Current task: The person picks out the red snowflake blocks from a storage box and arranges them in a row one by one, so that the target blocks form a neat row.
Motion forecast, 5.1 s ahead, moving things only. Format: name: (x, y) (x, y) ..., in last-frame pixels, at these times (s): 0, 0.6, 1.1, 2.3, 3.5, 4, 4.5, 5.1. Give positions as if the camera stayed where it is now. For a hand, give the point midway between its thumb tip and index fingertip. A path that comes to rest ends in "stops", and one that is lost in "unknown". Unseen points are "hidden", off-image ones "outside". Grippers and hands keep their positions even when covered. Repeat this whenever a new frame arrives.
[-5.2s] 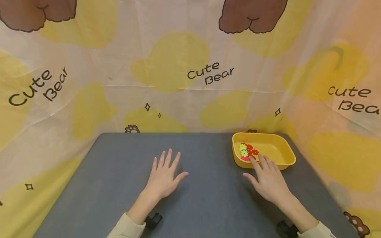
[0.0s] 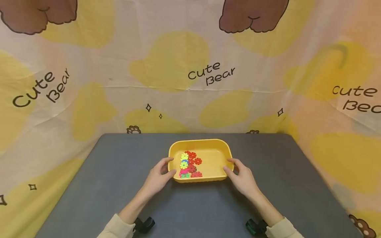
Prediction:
yellow plastic storage box: (201, 161) (187, 164) (182, 167) (178, 165) stops
red snowflake block: (198, 161) (198, 161) (198, 161) (198, 161) (198, 161) (198, 161) (198, 161) (171, 160)
left hand: (172, 165) (158, 167) (154, 169) (151, 164) stops
right hand: (223, 164) (211, 168) (206, 171) (202, 168) (198, 156) (184, 155) (173, 159) (171, 165)

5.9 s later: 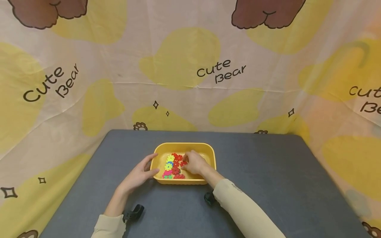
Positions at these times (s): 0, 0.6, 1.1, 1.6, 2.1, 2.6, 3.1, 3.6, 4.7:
red snowflake block: (184, 163) (183, 163) (185, 161) (187, 163) (201, 158) (218, 144) (223, 152) (223, 153) hidden
right hand: (180, 166) (180, 166) (178, 166) (183, 166) (197, 159) (215, 146) (219, 152) (219, 154) (210, 150)

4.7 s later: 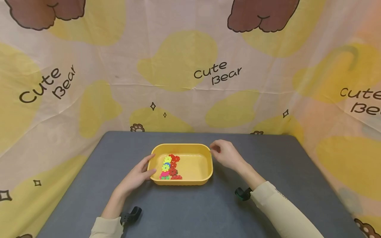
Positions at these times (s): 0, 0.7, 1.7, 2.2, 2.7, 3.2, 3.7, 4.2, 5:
red snowflake block: (174, 178) (174, 178) (174, 178) (174, 176) (175, 174) (174, 171) (175, 166) (184, 163) (213, 149)
right hand: (208, 151) (186, 164) (172, 178) (172, 177) (173, 175) (172, 173) (173, 168) (182, 165) (210, 150)

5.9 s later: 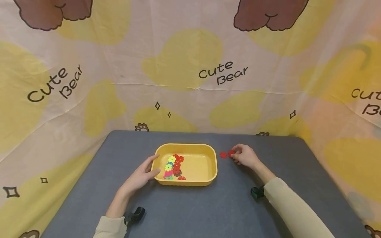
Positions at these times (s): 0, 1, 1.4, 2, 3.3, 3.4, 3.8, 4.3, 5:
right hand: (229, 154) (226, 151) (218, 152) (204, 156) (177, 176) stops

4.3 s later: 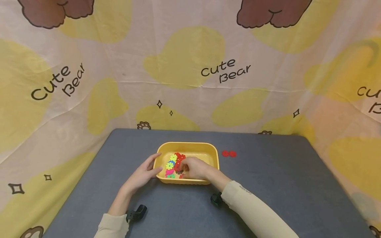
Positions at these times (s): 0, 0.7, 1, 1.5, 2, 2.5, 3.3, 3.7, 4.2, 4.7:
red snowflake block: (183, 176) (185, 173) (185, 173) (187, 170) (188, 164) (195, 160) (225, 151) (237, 149) (241, 151) (240, 154)
right hand: (179, 176) (179, 174) (180, 174) (182, 174) (182, 168) (191, 163) (219, 153) (232, 151) (237, 152) (237, 151)

